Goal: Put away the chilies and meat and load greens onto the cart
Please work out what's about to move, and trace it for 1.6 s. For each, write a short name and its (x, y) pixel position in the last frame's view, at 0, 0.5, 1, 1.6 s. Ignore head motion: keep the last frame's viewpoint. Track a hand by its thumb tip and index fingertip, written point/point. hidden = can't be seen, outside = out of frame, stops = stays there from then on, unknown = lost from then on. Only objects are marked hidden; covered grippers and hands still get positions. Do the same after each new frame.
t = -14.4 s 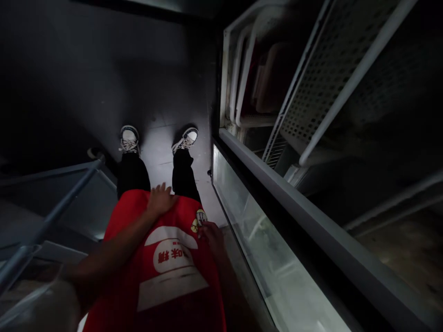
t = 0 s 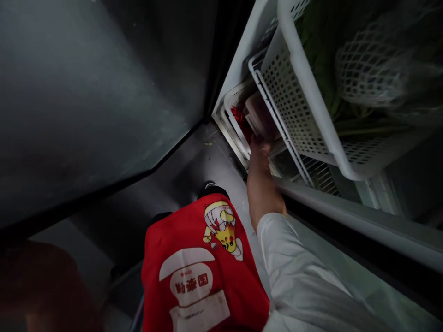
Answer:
clear meat container with green clips: (262, 115) (264, 126) (264, 143) (250, 149)
right hand: (271, 135)/(269, 132) (285, 150)/(285, 147) (280, 168)/(274, 174) (265, 181)/(258, 177)

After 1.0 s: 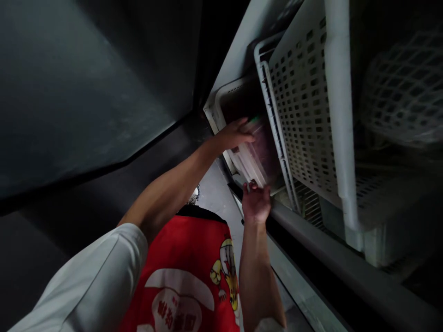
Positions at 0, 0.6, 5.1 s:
clear meat container with green clips: (255, 154) (239, 159) hidden
right hand: (268, 186)/(260, 191) (249, 197)/(243, 190) unknown

